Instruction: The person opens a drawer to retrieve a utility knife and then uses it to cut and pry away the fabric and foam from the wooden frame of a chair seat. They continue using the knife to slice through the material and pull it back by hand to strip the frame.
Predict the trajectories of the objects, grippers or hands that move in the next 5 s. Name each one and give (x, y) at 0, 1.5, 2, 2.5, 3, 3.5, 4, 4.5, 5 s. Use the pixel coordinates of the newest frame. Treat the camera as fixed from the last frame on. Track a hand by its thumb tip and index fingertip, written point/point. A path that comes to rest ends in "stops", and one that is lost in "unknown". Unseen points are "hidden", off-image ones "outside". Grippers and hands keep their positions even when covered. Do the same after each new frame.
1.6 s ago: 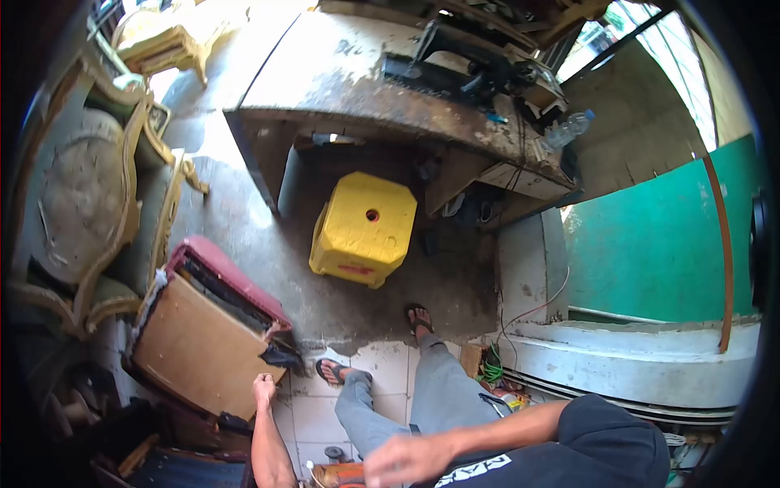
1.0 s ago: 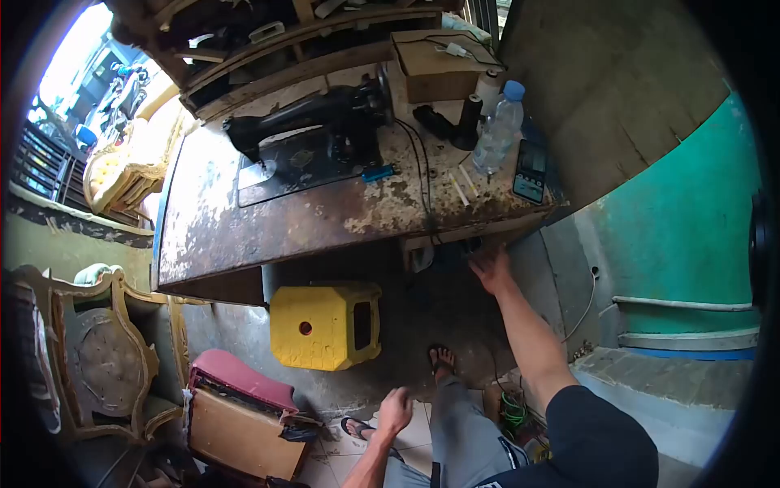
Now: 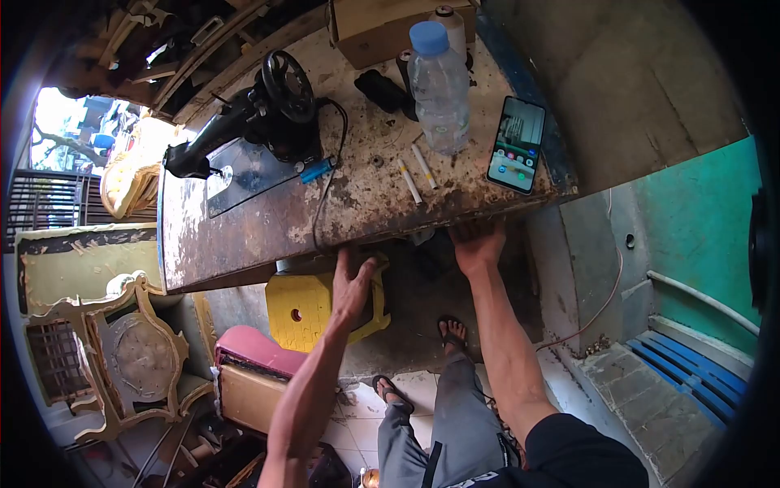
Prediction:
wooden tool drawer: (436, 227) (444, 229) (447, 227) (462, 257) (461, 290) stops
orange-handled scissors: hidden hidden hidden (426, 296) (426, 296) (426, 296) (423, 291) (423, 340) (391, 441)
left hand: (370, 255)/(354, 236) (348, 241)/(349, 224) (351, 243)/(354, 231) (369, 300)/(374, 294) (389, 367)/(386, 344) (388, 441)/(393, 440) (393, 413)/(401, 412) (387, 427)/(394, 424) (398, 423)/(403, 421)
right hand: (503, 209)/(475, 200) (497, 200)/(484, 181) (522, 199)/(505, 174) (526, 263)/(511, 244) (548, 318)/(543, 309) (477, 294)/(478, 290) (415, 320)/(428, 296) (425, 358)/(438, 351) (423, 388)/(426, 378)

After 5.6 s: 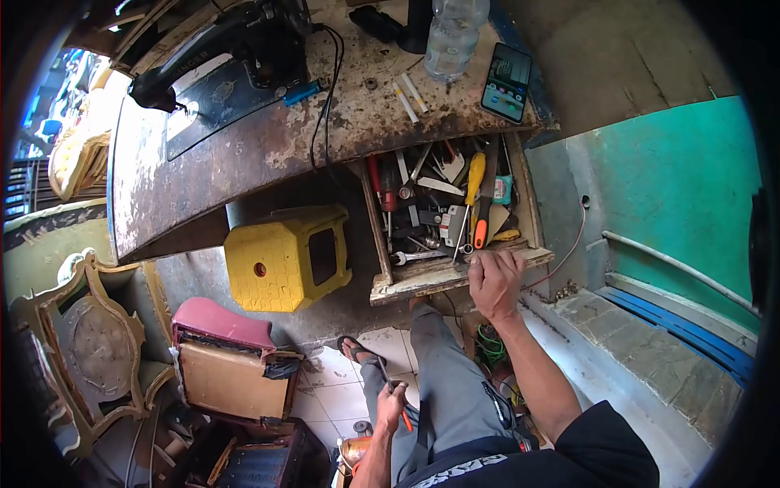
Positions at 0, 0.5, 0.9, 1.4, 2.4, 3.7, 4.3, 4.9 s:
orange-handled scissors: (396, 396) (288, 309) (266, 285) stops
file with orange and black handle: (484, 210) (484, 210) (484, 210) (484, 210) (518, 201) (501, 206) stops
screwdriver with red and gray handle: (389, 193) (389, 193) (389, 193) (389, 193) (389, 193) hidden (418, 243) (430, 246)
left hand: (403, 380)/(406, 382) (291, 299)/(282, 305) (298, 284)/(271, 271) (407, 406)/(405, 406) (395, 392)/(403, 393) (374, 393)/(352, 396) (365, 395)/(346, 394) (375, 387)/(352, 390)
right hand: (474, 257)/(476, 258) (475, 255)/(477, 258) (475, 257)/(477, 259) (475, 256)/(476, 256) (520, 223)/(531, 208) (389, 213)/(387, 191) (424, 252)/(420, 241) (390, 172)/(384, 157)

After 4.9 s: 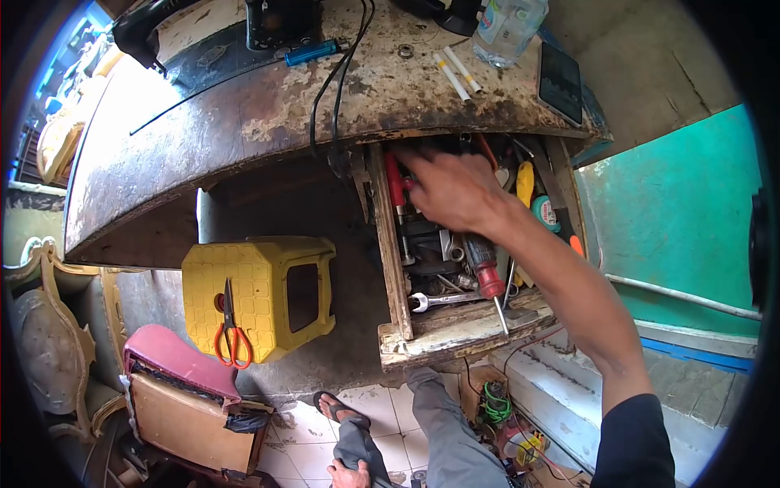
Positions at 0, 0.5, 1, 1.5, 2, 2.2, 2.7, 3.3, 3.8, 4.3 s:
small brown-handled knife: (422, 181) (426, 180) (533, 201) (207, 474) (206, 396) (207, 387) stops
maroon upholstered chair with plywood panel: (193, 409) (193, 409) (193, 409) (193, 409) (202, 410) (209, 405) (200, 403) (197, 402) (196, 403) hidden
left hand: (365, 460)/(334, 460) (363, 456)/(334, 455) (343, 467)/(317, 466) (283, 485)/(284, 482) (217, 439)/(210, 437) (209, 438)/(201, 438) stops
right hand: (420, 173)/(411, 153) (435, 194)/(430, 169) (563, 219)/(564, 193) (218, 472)/(221, 463) (207, 392)/(212, 383) (208, 383)/(212, 375) (207, 381)/(212, 373) (209, 382)/(217, 378) (210, 392)/(210, 380) (203, 386)/(211, 374)

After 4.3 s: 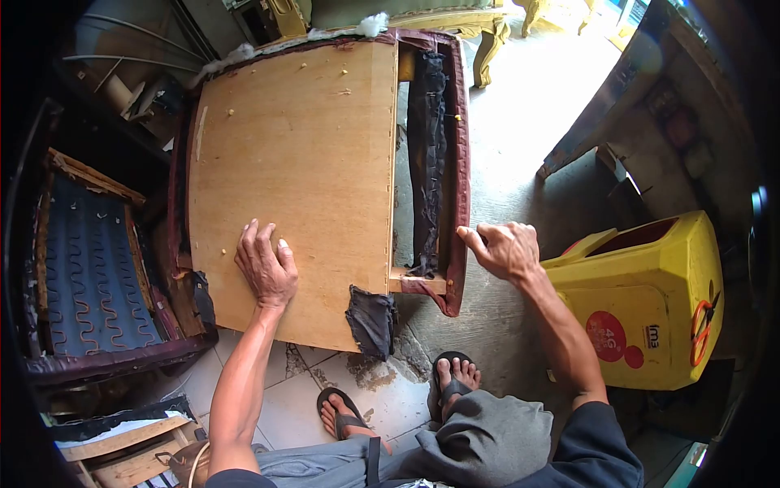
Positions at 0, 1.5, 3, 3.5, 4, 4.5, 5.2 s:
small brown-handled knife: (478, 237) (492, 317) (430, 284) (424, 271) (410, 273) (424, 277) (428, 275)
maroon upholstered chair with plywood panel: hidden (313, 190) (322, 211) stops
right hand: (462, 227)/(490, 243) (485, 319)/(484, 312) (427, 290)/(434, 284) (425, 269)/(428, 264) (415, 278)/(420, 272) (433, 276)/(448, 270) (427, 285)/(445, 276)

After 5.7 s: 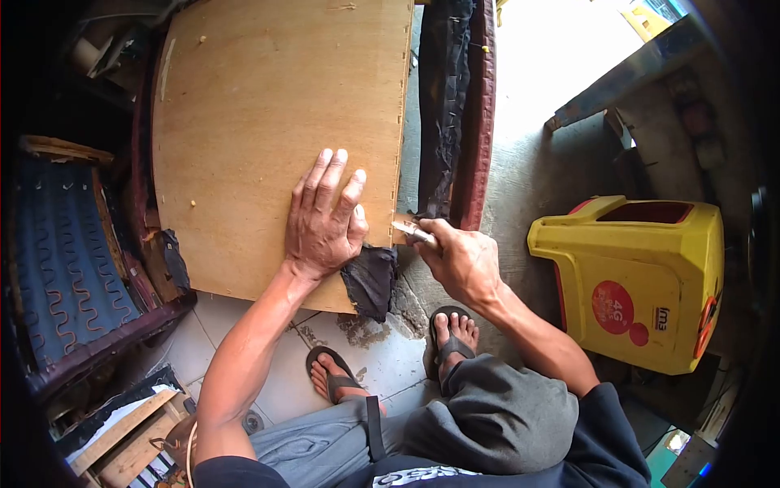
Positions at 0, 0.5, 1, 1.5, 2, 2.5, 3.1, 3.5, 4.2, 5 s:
small brown-handled knife: (418, 233) (421, 302) (460, 311) (486, 277) (486, 271) (471, 265) (464, 269) (482, 270) (476, 269) (463, 271)
maroon upholstered chair with plywood panel: (305, 140) (303, 148) (306, 162) (299, 171) (300, 170) (301, 179) (304, 173) (305, 177) (303, 169) (302, 170)
left hand: (352, 207)/(361, 170) (355, 209)/(363, 175) (456, 277)/(447, 252) (442, 271)/(443, 257) (439, 268)/(442, 257) (440, 264)/(440, 252) (437, 266)/(439, 254) (437, 267)/(439, 255) (431, 272)/(431, 259) (429, 273)/(429, 261)
right hand: (419, 247)/(424, 229) (431, 294)/(436, 292) (456, 318)/(457, 302) (490, 282)/(492, 272) (488, 276)/(488, 269) (472, 266)/(481, 267) (471, 275)/(479, 267) (481, 274)/(484, 259) (476, 278)/(479, 265) (463, 278)/(475, 266)

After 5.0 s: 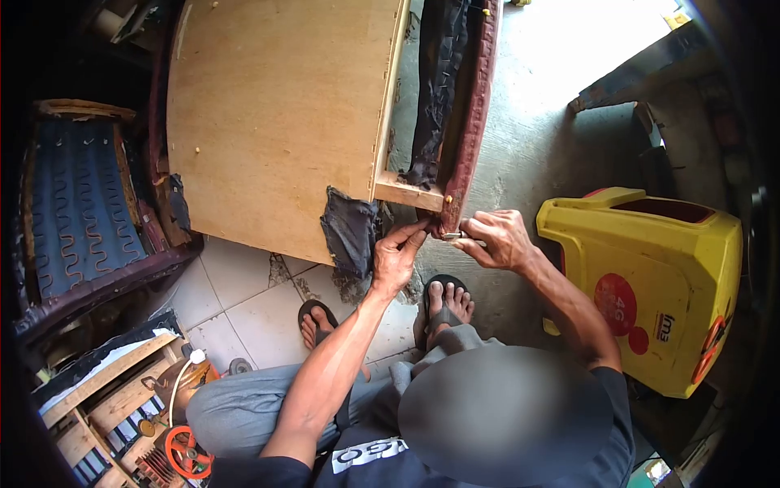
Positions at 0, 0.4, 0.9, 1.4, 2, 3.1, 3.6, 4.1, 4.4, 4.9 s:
small brown-handled knife: (456, 235) (495, 228) (446, 231) (419, 207) hidden hidden (446, 209) (454, 140) (469, 141) (467, 142)
maroon upholstered chair with plywood panel: (305, 122) (301, 133) (304, 150) (319, 163) (331, 166) (335, 162) (323, 158) (312, 159) (307, 163) (301, 156)
left hand: (423, 235)/(425, 222) (431, 226)/(429, 218) (428, 219)/(427, 218) (420, 217)/(427, 214) (433, 213)/(444, 213) (436, 214)/(449, 215) (426, 214)/(436, 212) (426, 224)/(428, 231) (427, 261)/(421, 260) (426, 251)/(419, 258)
right hand: (455, 243)/(470, 232) (485, 239)/(491, 221) (455, 238)/(460, 228) (430, 213)/(437, 210) (428, 208)/(440, 211) (423, 208)/(433, 209) (448, 212)/(456, 204) (444, 152)/(471, 150) (454, 145)/(474, 146) (448, 153)/(471, 148)

